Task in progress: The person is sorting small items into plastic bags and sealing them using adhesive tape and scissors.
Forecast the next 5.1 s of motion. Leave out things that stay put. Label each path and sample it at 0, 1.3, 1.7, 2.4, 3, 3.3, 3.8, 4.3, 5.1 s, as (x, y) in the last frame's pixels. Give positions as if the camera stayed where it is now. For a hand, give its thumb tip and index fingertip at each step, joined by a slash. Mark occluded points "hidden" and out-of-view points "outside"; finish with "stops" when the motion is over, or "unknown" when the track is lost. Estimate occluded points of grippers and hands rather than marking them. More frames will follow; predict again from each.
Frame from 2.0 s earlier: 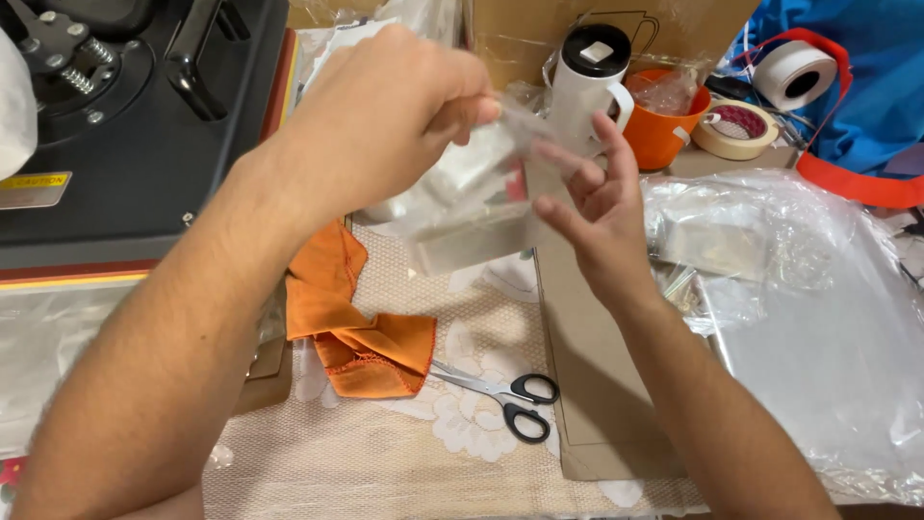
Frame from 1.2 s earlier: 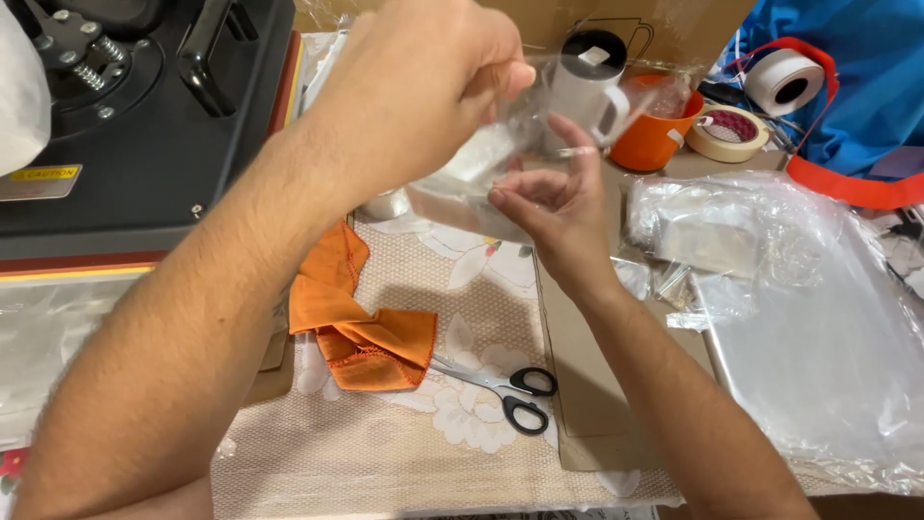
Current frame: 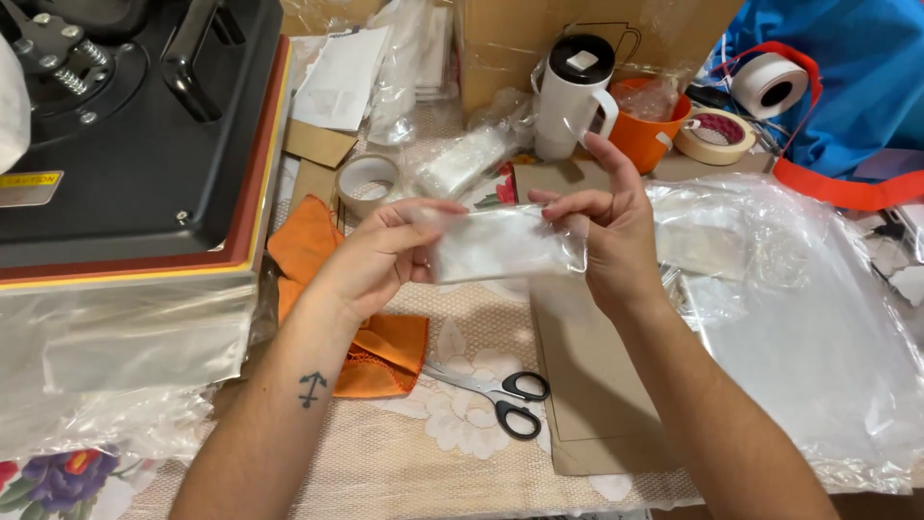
small clear-wrapped packet of plastic sleeves: (505, 243) (481, 273) (477, 278) (483, 263) (464, 274) (460, 279) (478, 292) (451, 283) (447, 275)
left hand: (447, 230)/(458, 211) (455, 255)/(465, 243) (449, 245)/(454, 239) (410, 242)/(442, 249) (428, 256)/(422, 228) (448, 305)/(459, 302) (439, 356)/(421, 249) (452, 292)/(437, 230) (472, 327)/(435, 213)
right hand: (554, 215)/(586, 144) (519, 265)/(545, 175) (511, 252)/(542, 185) (515, 273)/(551, 190) (488, 287)/(527, 197) (529, 252)/(560, 216) (490, 280)/(525, 214) (476, 299)/(528, 218) (507, 302)/(517, 297)

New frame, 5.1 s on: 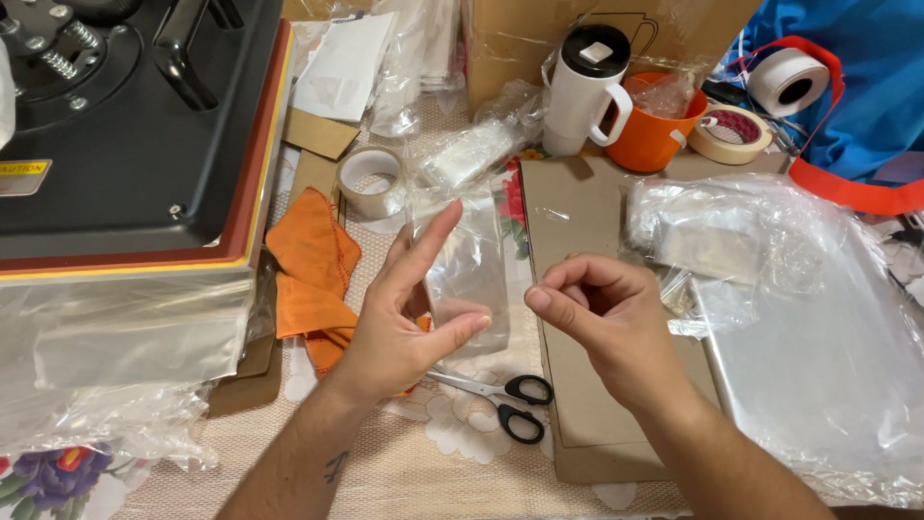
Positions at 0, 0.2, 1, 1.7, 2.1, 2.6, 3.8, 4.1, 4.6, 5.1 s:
small clear-wrapped packet of plastic sleeves: (462, 270) (461, 269) (459, 268) (464, 280) (448, 278) (491, 305) (460, 297) (460, 307) (464, 313) (470, 313)
left hand: (486, 324)/(451, 205) (484, 320)/(452, 212) (482, 314)/(443, 206) (492, 333)/(447, 230) (485, 326)/(394, 226) (457, 325)/(452, 288) (437, 292)/(438, 292) (439, 315)/(442, 296) (449, 318)/(454, 314) (456, 323)/(456, 322)
right hand: (522, 299)/(532, 294) (523, 293)/(538, 301) (542, 310)/(556, 313) (537, 281)/(534, 277) (502, 366)/(511, 297) (526, 312)/(528, 287) (485, 303)/(485, 300) (479, 322)/(481, 314) (480, 335)/(480, 327) (481, 334)/(480, 328)

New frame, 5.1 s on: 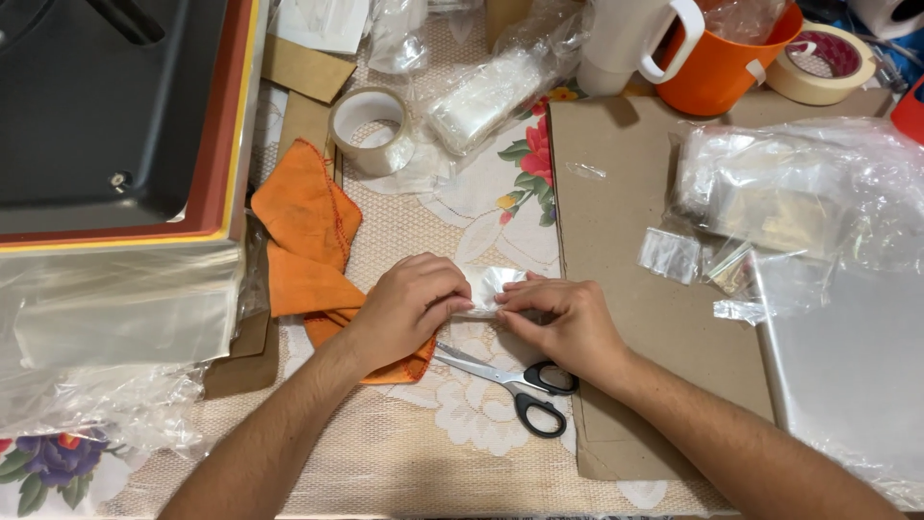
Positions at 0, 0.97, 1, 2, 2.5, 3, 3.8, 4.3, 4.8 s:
small clear-wrapped packet of plastic sleeves: (487, 290) (475, 293) (475, 291) (473, 291) (474, 294) (479, 305) (550, 181) (534, 205) (602, 307)
clear plastic bag of packets with size label: (485, 98) (485, 98) (485, 98) (485, 98) (485, 98) (485, 98) (485, 98) (525, 99) (481, 124)
left hand: (471, 302)/(471, 300) (453, 291)/(454, 272) (448, 287)/(450, 272) (515, 309)/(511, 251) (452, 305)/(470, 244) (451, 323)/(460, 273) (545, 16)/outside (540, 62)/(571, 26) (512, 95)/(554, 83)
right hand: (499, 315)/(499, 309) (515, 316)/(506, 313) (521, 314)/(512, 313) (466, 327)/(469, 245) (496, 301)/(499, 255) (504, 316)/(507, 281) (592, 197)/(589, 178) (565, 205)/(563, 193) (681, 264)/(654, 232)

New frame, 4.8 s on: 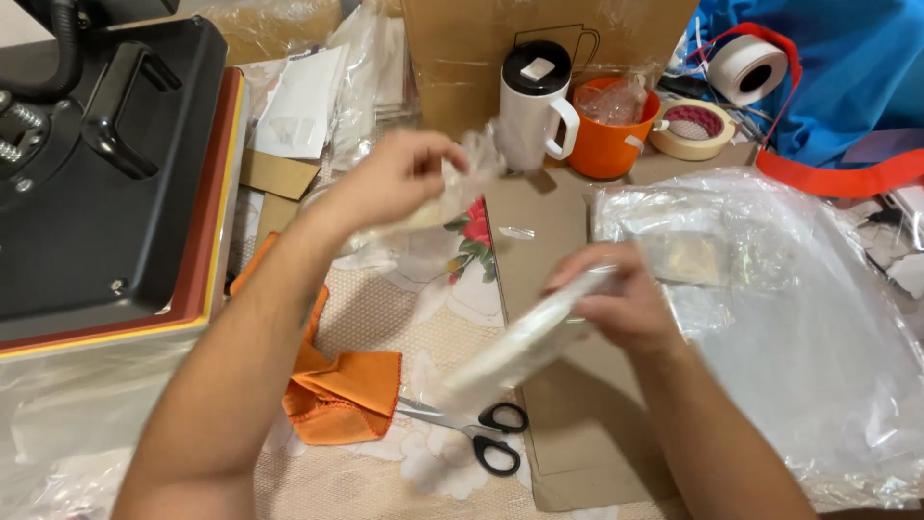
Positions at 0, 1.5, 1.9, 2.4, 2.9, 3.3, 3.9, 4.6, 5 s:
small clear-wrapped packet of plastic sleeves: (523, 344) (509, 386) (492, 351) (454, 298) hidden hidden hidden hidden hidden
clear plastic bag of packets with size label: (411, 209) (435, 288) (438, 292) (428, 286) (421, 277) (445, 319) (449, 305) (407, 265) (437, 266)
left hand: (434, 186)/(465, 173) (442, 349)/(479, 289) (451, 390)/(498, 325) (452, 386)/(497, 320) (452, 386)/(492, 306) (385, 323)/(439, 277) (402, 351)/(445, 277) (383, 247)/(378, 230) (380, 224)/(411, 221)
right hand: (575, 301)/(556, 278) (518, 412)/(506, 367) (487, 349)/(474, 326) (470, 329)/(457, 311) (451, 332)/(440, 299) (526, 400)/(523, 380) (480, 300)/(485, 317) (465, 210)/(466, 188) (469, 252)/(463, 247)

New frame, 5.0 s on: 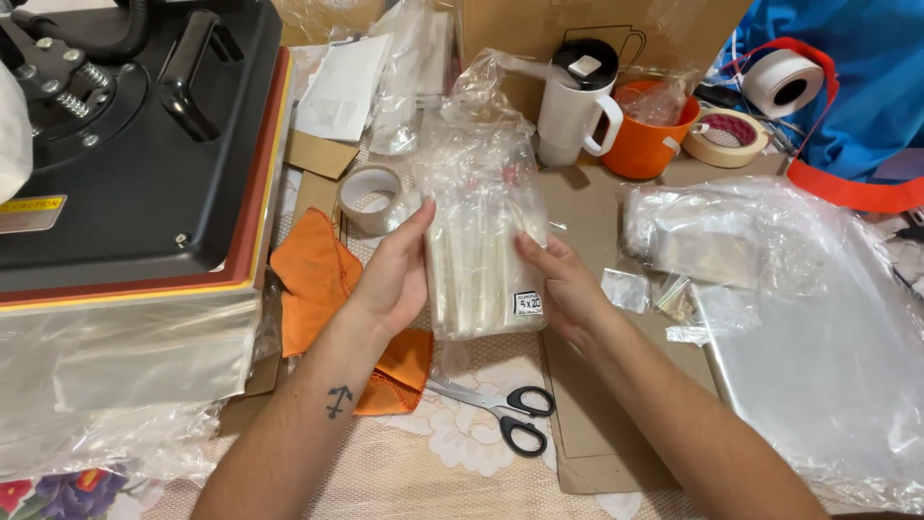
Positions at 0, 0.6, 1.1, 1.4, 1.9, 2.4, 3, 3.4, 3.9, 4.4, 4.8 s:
clear plastic bag of packets with size label: (484, 246) (477, 236) (462, 244) (468, 246) (464, 251) (465, 246) (461, 245) (458, 252) (456, 257) stops
black-handled scissors: (500, 409) (500, 409) (500, 409) (500, 409) (500, 409) (497, 409) (498, 422) (606, 336) (540, 194) (519, 203) (520, 212)
left hand: (441, 198)/(463, 200) (446, 214)/(443, 200) (440, 226)/(446, 201) (438, 240)/(457, 212) (450, 198)/(466, 197) (405, 199)/(471, 133) (374, 208)/(464, 138) (411, 196)/(465, 160) (397, 175)/(475, 186) (398, 167)/(481, 183) (409, 173)/(502, 186)
right hand: (517, 234)/(506, 231) (556, 228)/(537, 227) (525, 238)/(627, 123) (482, 128)/(495, 156) (469, 70)/(455, 114) (527, 441)/(503, 410) (532, 436)/(513, 412) (586, 387)/(583, 330) (562, 268)/(557, 199) (529, 281)/(544, 221) (521, 288)/(559, 229)

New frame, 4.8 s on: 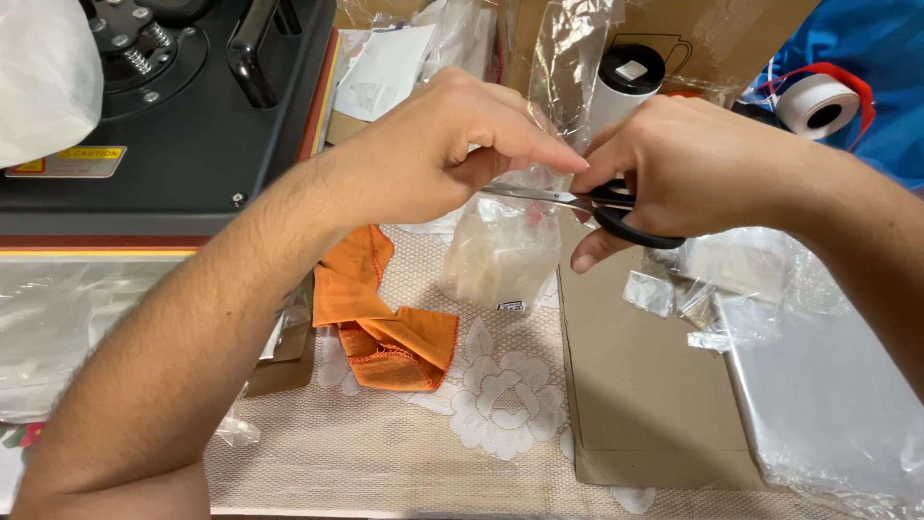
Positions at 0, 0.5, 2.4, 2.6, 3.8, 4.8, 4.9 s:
clear plastic bag of packets with size label: (505, 248) (487, 223) stops
black-handled scissors: (580, 201) (600, 217) (580, 284) stops
clear plastic offcut: hidden (477, 111) hidden hidden outside (438, 57) (466, 98)
left hand: (490, 150)/(586, 168) (477, 134)/(491, 85) unknown
right hand: (576, 274)/(618, 220) (574, 259)/(584, 230) (233, 9)/(232, 5) (383, 27)/(377, 35) outside (419, 56)/(410, 46) (469, 120)/(475, 91)

